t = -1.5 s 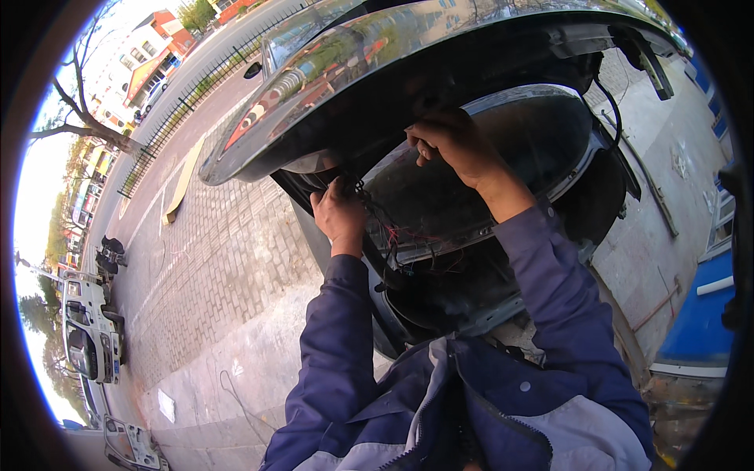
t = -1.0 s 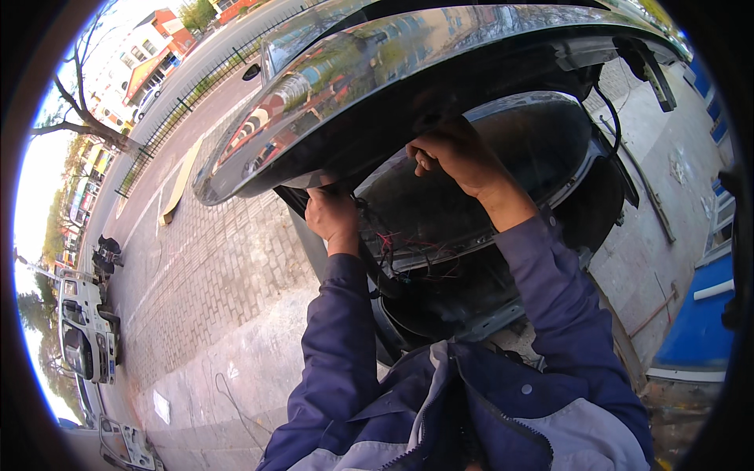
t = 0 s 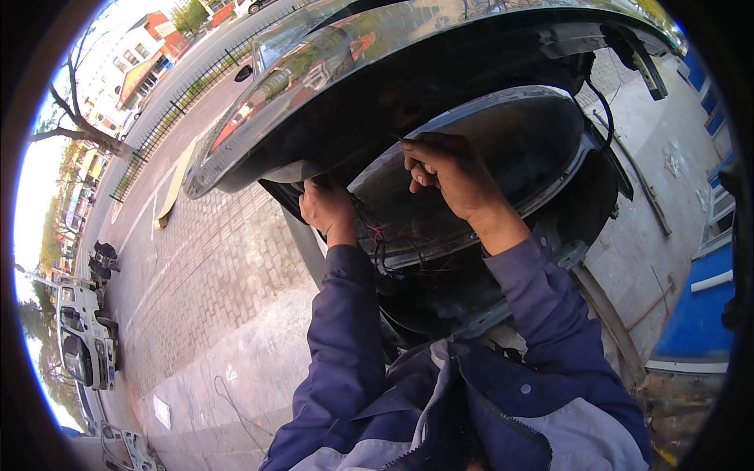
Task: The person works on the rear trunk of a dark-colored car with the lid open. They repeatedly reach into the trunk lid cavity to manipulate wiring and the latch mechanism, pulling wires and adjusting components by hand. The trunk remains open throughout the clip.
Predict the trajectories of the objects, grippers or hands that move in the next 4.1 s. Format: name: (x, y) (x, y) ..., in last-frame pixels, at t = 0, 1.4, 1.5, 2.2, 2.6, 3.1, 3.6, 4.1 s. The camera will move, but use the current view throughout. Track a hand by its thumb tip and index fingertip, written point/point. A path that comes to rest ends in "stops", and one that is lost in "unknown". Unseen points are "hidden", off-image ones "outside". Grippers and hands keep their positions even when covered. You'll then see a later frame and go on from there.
dark car trunk lid: (377, 82) (369, 84) (369, 83) (359, 80) (355, 73) (349, 71) (344, 85) (352, 52)
left hand: (328, 177)/(322, 181) (337, 180)/(330, 179) (336, 179)/(328, 178) (340, 197)/(335, 178) (340, 189)/(334, 173) (335, 187)/(334, 179) (331, 194)/(327, 195) (321, 174)/(315, 182)
right hand: (406, 146)/(411, 169) (406, 156)/(407, 178) (405, 159)/(406, 180) (400, 162)/(403, 186) (402, 163)/(400, 184) (399, 167)/(394, 186) (399, 171)/(393, 188) (386, 181)/(383, 197)

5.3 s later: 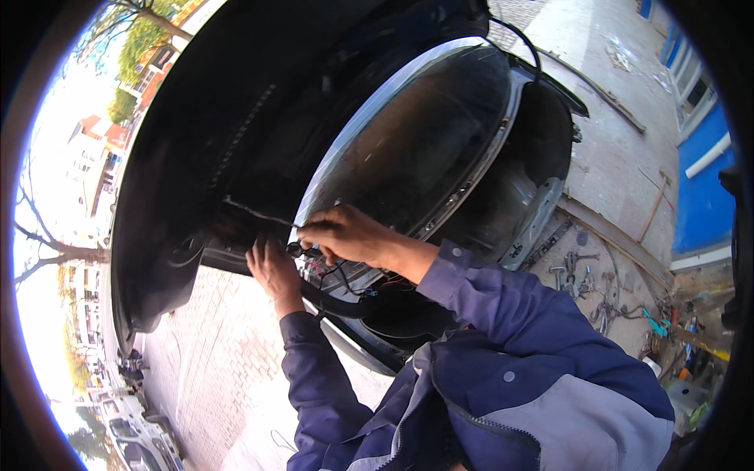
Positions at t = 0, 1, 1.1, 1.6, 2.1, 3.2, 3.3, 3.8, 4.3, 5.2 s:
dark car trunk lid: (230, 124) (222, 135) (220, 137) (207, 140) (217, 139) (206, 148) (209, 146) (269, 143) (294, 153) (306, 137)
wiring harness with connectors: (318, 259) (307, 255) (306, 256) (309, 258) (306, 259) (296, 267) (295, 269) (306, 261) (342, 272) (355, 262)
left hand: (273, 243)/(269, 233) (261, 232)/(254, 237) (261, 230)/(254, 236) (264, 245)/(258, 239) (274, 242)/(266, 234) (230, 220)/(247, 219) (237, 225)/(250, 226) (293, 259)/(278, 241) (311, 256)/(298, 236) (306, 240)/(286, 236)
right hand: (299, 234)/(303, 246) (302, 230)/(310, 247) (300, 231)/(308, 248) (295, 235)/(302, 250) (290, 244)/(297, 257) (237, 200)/(247, 208) (220, 203)/(229, 213) (243, 181)/(242, 181) (290, 198)/(288, 193) (308, 183)/(302, 171)

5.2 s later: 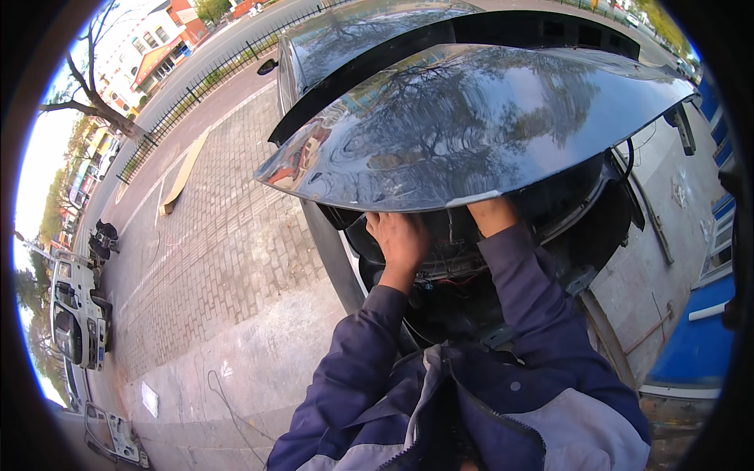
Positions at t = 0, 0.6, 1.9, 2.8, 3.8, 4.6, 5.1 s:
dark car trunk lid: (459, 124) (459, 121) (465, 112) (346, 52) (336, 55) (370, 52) (395, 56)
wiring harness with connectors: (445, 253) (451, 251) (443, 248) (424, 234) (412, 216) (421, 213) (418, 211)
left hand: (411, 211)/(392, 197) (416, 211)/(398, 189) (392, 201)/(393, 190) (384, 191)/(395, 196) (377, 168)/(383, 169) (397, 130)/(386, 106) (378, 159)/(378, 143)
right hand: (437, 162)/(438, 149) (432, 166)/(437, 148) (448, 165)/(445, 156) (437, 116)/(421, 132) (449, 189)/(437, 205) (458, 200)/(442, 223) (438, 204)/(433, 211)

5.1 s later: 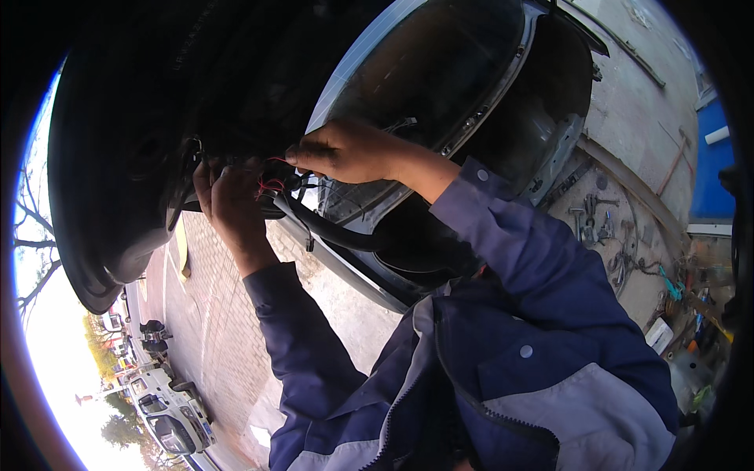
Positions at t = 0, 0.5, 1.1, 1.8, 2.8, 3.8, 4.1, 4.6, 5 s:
dark car trunk lid: (171, 88) (177, 81) (246, 17) outside hidden (277, 2) (230, 29) (195, 51) (204, 50)
wiring harness with connectors: (286, 180) (280, 184) (312, 170) (297, 192) hidden (311, 192) (302, 180) (313, 164) (317, 165)
black smartphone: hidden hidden hidden hidden (519, 91) (541, 81) (481, 57) (445, 68) (460, 83)
left hand: (221, 167)/(217, 153) (238, 159)/(238, 153) (242, 139)/(246, 152) (236, 147)/(227, 147) (283, 124)/(274, 130) (246, 145)/(241, 155) (214, 157)/(211, 169) (230, 146)/(229, 156) (232, 146)/(230, 155)
right hand: (292, 164)/(305, 167) (214, 146)/(227, 138) (426, 149)/(422, 155) (525, 143)/(533, 143) (519, 99)/(525, 98) (559, 103)/(551, 95) (508, 80)/(496, 78) (470, 81)/(462, 79) (489, 87)/(483, 86)

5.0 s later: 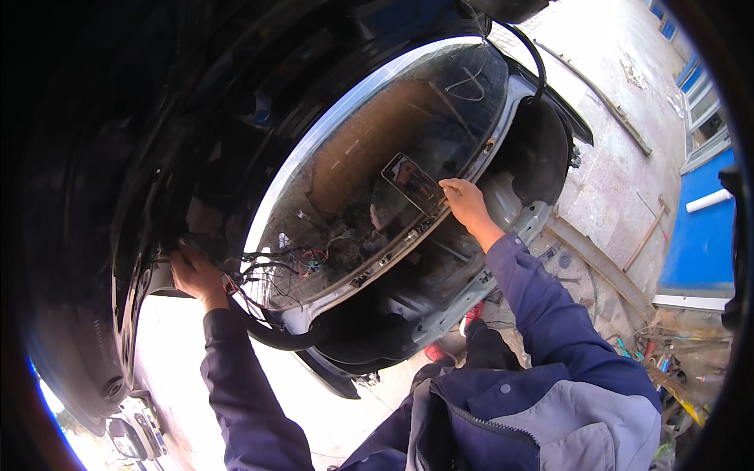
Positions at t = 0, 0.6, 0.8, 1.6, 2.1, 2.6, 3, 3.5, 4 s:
dark car trunk lid: (159, 130) (164, 133) (162, 134) (139, 196) (155, 211) (201, 145) (195, 158) (191, 163) (201, 162)
wiring harness with connectors: (259, 265) (260, 267) (258, 265) (252, 274) (236, 298) (237, 281) (238, 269) (246, 264) (243, 310)
black smartphone: (413, 184) (413, 199) (411, 199) (424, 191) (416, 201) stops
left hand: (183, 242)/(183, 245) (181, 241)/(181, 246) (181, 242)/(181, 245) (193, 240)/(198, 247) (207, 260)/(204, 251) (244, 315)/(227, 295) (230, 283)/(220, 272) (263, 277)/(257, 257) (265, 344)/(255, 326)
right hand: (445, 188)/(440, 184) (440, 207)/(442, 187) (430, 220)/(435, 184) (430, 210)/(445, 183) (168, 255)/(163, 229) (192, 226)/(198, 229) (185, 236)/(188, 224) (186, 238)/(180, 223) (189, 199)/(189, 186)

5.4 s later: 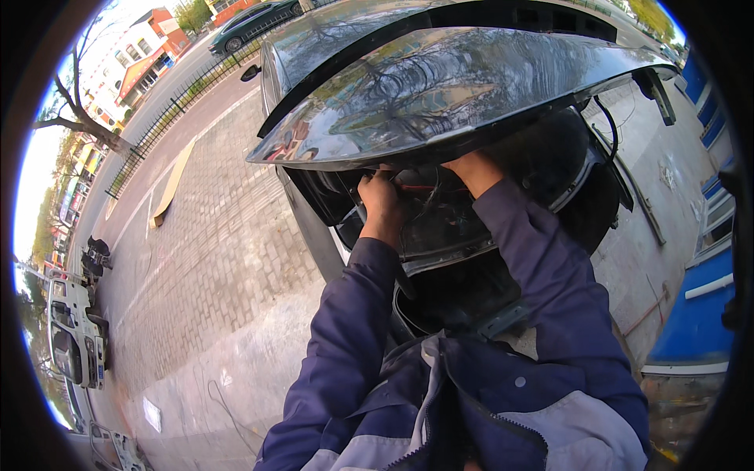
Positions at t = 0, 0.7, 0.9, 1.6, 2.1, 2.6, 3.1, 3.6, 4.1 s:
dark car trunk lid: (442, 94) (352, 50) (353, 42) (403, 52) (414, 53) (405, 59) (402, 79) (413, 82) (410, 81)
wiring harness with connectors: (415, 188) (404, 225) (408, 233) (396, 212) (396, 208) (396, 207) (401, 196) stops
left hand: (378, 163)/(383, 162) (368, 176)/(376, 180) (388, 190)/(381, 185) (361, 116)/(359, 114) (373, 134)/(362, 126) (366, 178)/(366, 174) (380, 187)/(364, 180) (375, 197)/(365, 174) (367, 200)/(365, 186)
right hand: (416, 117)/(414, 119) (379, 141)/(380, 155) (388, 155)/(388, 163) (385, 168)/(377, 167) (359, 133)/(362, 113) (369, 114)/(367, 117) (378, 117)/(374, 111) (380, 116)/(379, 111) (383, 116)/(380, 111)

